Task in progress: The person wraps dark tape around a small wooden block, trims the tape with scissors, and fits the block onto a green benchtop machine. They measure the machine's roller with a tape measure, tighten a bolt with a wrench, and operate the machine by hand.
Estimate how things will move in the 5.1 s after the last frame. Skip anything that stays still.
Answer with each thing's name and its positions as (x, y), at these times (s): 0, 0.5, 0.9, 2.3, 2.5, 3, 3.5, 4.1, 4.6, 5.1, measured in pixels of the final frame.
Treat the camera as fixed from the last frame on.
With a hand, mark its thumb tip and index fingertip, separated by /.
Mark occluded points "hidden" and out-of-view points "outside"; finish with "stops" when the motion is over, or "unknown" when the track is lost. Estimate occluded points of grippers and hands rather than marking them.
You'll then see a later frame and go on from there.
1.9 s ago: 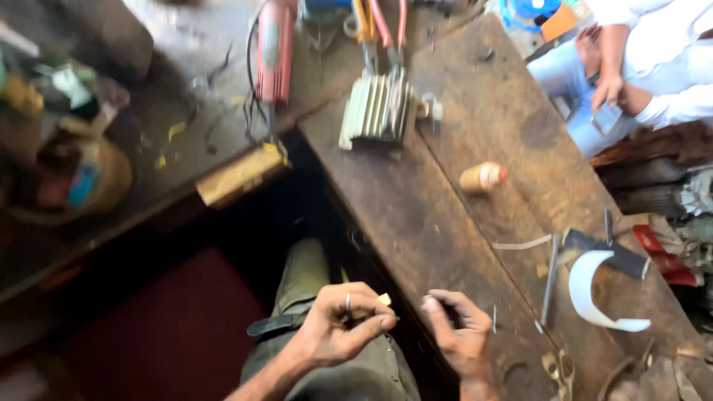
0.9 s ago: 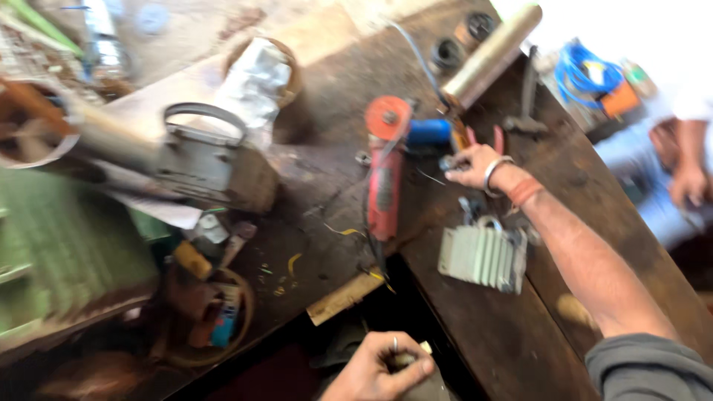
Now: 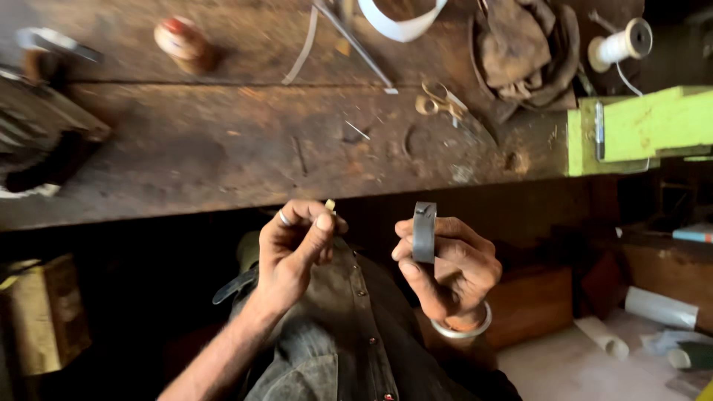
roll of black electrical tape: (423, 232) hidden hidden hidden (421, 351) (364, 265) (359, 268) (354, 269) (356, 272) (358, 273)
long thin tan strip: (330, 206) (335, 221) (325, 214) (332, 242) (332, 243) (310, 267) (266, 254) (271, 258) stops
left hand: (327, 220)/(331, 220) (332, 237)/(335, 235) (323, 231)/(324, 229) (322, 255)/(318, 248) (318, 250)/(314, 240) (334, 253)/(321, 240) (343, 262)/(327, 245) (341, 268)/(333, 250) (343, 268)/(333, 255) (345, 272)/(335, 259)
right hand: (410, 258)/(413, 241) (513, 390)/(503, 362) outside/(488, 388) unknown

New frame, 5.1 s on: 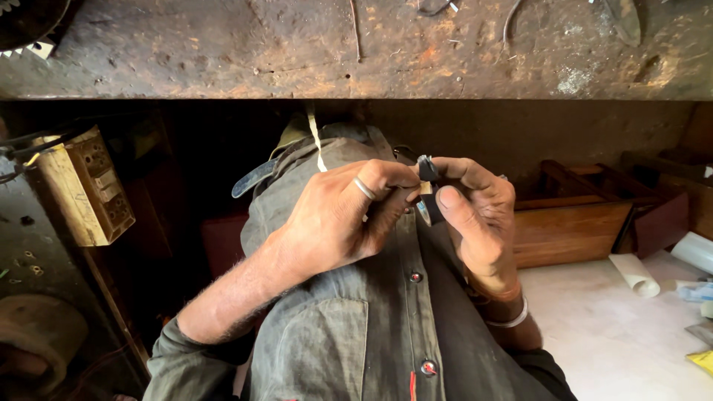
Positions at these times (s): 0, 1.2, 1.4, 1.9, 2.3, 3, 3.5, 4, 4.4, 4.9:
roll of black electrical tape: (431, 203) (430, 206) (431, 207) (434, 207) (430, 199) (412, 209) (415, 236) stops
long thin tan strip: (322, 165) (321, 166) (322, 167) (336, 154) (340, 148) (335, 146) (345, 160) (347, 161) (376, 205) (379, 204)
left hand: (413, 198)/(405, 180) (415, 200)/(409, 184) (415, 200)/(411, 182) (417, 196)/(410, 180) (417, 184)/(408, 169) (398, 177)/(396, 165) (418, 213)/(415, 188) (422, 221)/(430, 171) (417, 213)/(421, 157) (409, 212)/(419, 161)
right hand: (446, 191)/(426, 165) (430, 189)/(424, 175) (430, 189)/(425, 176) (432, 185)/(431, 173) (429, 199)/(430, 162) (422, 214)/(427, 170) (429, 207)/(440, 189) (445, 189)/(444, 190) (500, 176)/(487, 174) (452, 220)/(457, 211)

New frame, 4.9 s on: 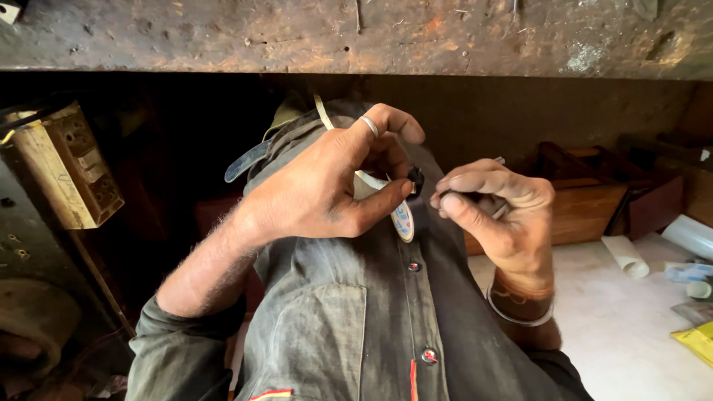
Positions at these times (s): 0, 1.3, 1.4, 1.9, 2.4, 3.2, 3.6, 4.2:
right hand: (449, 199)/(455, 189) (435, 195)/(443, 164) (435, 193)/(444, 163) (429, 194)/(436, 165) stops

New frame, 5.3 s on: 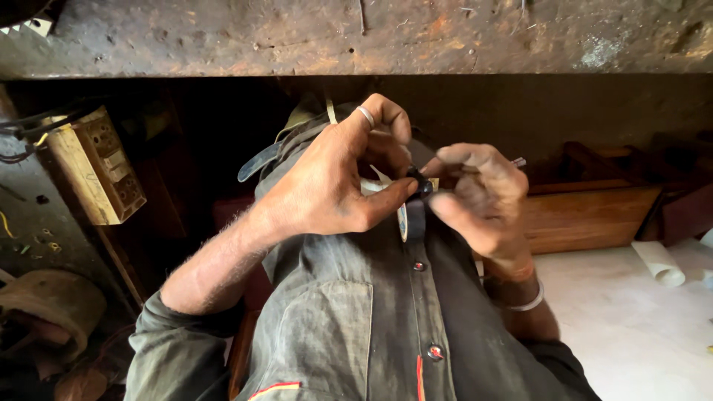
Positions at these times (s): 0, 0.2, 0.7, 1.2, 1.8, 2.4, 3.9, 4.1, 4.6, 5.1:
roll of black electrical tape: (411, 218) (412, 218) (411, 218) (413, 215) (411, 214) (417, 216) (393, 167) (393, 173) (397, 180) (409, 172)
long thin tan strip: (375, 185) (377, 185) (370, 183) (364, 176) (365, 180) (362, 184) (390, 176) (391, 178) (405, 173) (416, 164)
left hand: (409, 189)/(400, 138) (410, 188)/(399, 142) (408, 190)/(410, 145) (403, 186)/(415, 141) (397, 183)/(413, 138) (397, 187)/(413, 143) (380, 210)/(389, 133) (373, 219)/(384, 139) (383, 231)/(388, 144) (425, 217)/(409, 134)
right hand: (437, 198)/(446, 153) (430, 187)/(439, 154) (427, 182)/(452, 150) (433, 185)/(441, 156) (425, 217)/(442, 150) (419, 201)/(426, 150) (424, 187)/(444, 148) (418, 181)/(450, 146) (432, 175)/(472, 143) (436, 181)/(503, 152)

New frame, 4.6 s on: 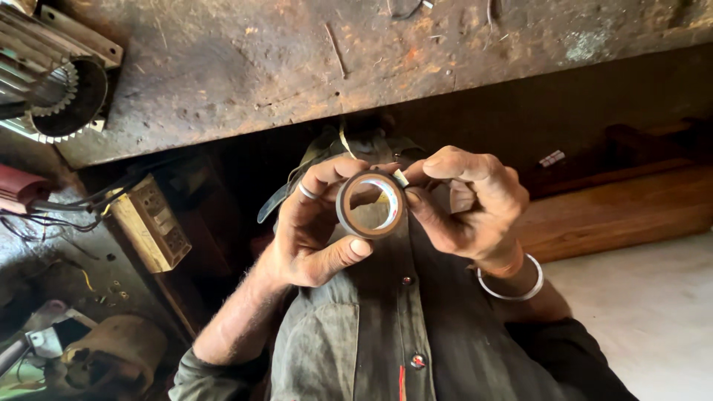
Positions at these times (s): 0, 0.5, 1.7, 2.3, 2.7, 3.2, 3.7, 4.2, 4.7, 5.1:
roll of black electrical tape: (371, 205) (383, 196) (348, 182) (343, 156) (341, 164) (368, 109) (432, 21) outside outside outside
long thin tan strip: (380, 197) (388, 187) (391, 169) (389, 142) (382, 148) (407, 87) (486, 2) outside outside outside
large brass-handled scissors: hidden hidden hidden outside outside outside outside outside (556, 0) (559, 76)
left hand: (364, 253)/(359, 174) (407, 234)/(375, 162) (389, 192)/(371, 153) (390, 172)/(366, 131) (375, 179)/(376, 138) (405, 99)/(394, 104) (477, 11)/(458, 23) outside outside outside
right hand: (408, 194)/(435, 161) (410, 200)/(467, 165) (405, 179)/(442, 151) (407, 157)/(430, 112) (401, 150)/(420, 133) (453, 55)/(465, 38) outside (537, 22)/(565, 15) (570, 57)/(533, 61) (539, 144)/(540, 146)

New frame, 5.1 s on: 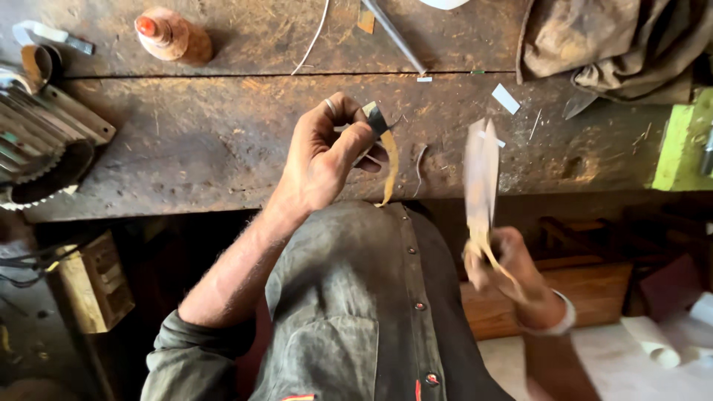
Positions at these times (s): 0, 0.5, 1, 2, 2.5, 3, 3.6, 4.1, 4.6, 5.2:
roll of black electrical tape: (344, 133) (351, 136) (353, 140) (357, 142) (356, 142) (352, 132) (346, 125) (313, 160) (357, 174) (372, 196)
long thin tan strip: (391, 158) (400, 175) (391, 187) (386, 185) (385, 178) (387, 176) (378, 168) (366, 117) stops
large brass-handled scissors: (481, 217) (427, 222) (426, 212) (423, 210) (420, 199) (419, 192) (413, 174) (482, 149) (466, 129) (456, 134)
left hand: (364, 126)/(365, 131) (375, 119)/(379, 130) (381, 131)/(375, 136) (388, 133)/(381, 140) (385, 130)/(378, 135) (385, 128)/(376, 134) (376, 116)/(373, 121) (276, 119)/(326, 143) (337, 177)/(362, 148) (426, 234)/(383, 169)
right hand: (467, 265)/(470, 263) (437, 284)/(442, 277) (420, 264)/(429, 254) (409, 257)/(429, 252) (405, 247)/(431, 242) (408, 245)/(426, 234) (401, 227)/(420, 222) (463, 177)/(481, 189) (451, 165)/(451, 156) (406, 196)/(405, 189)

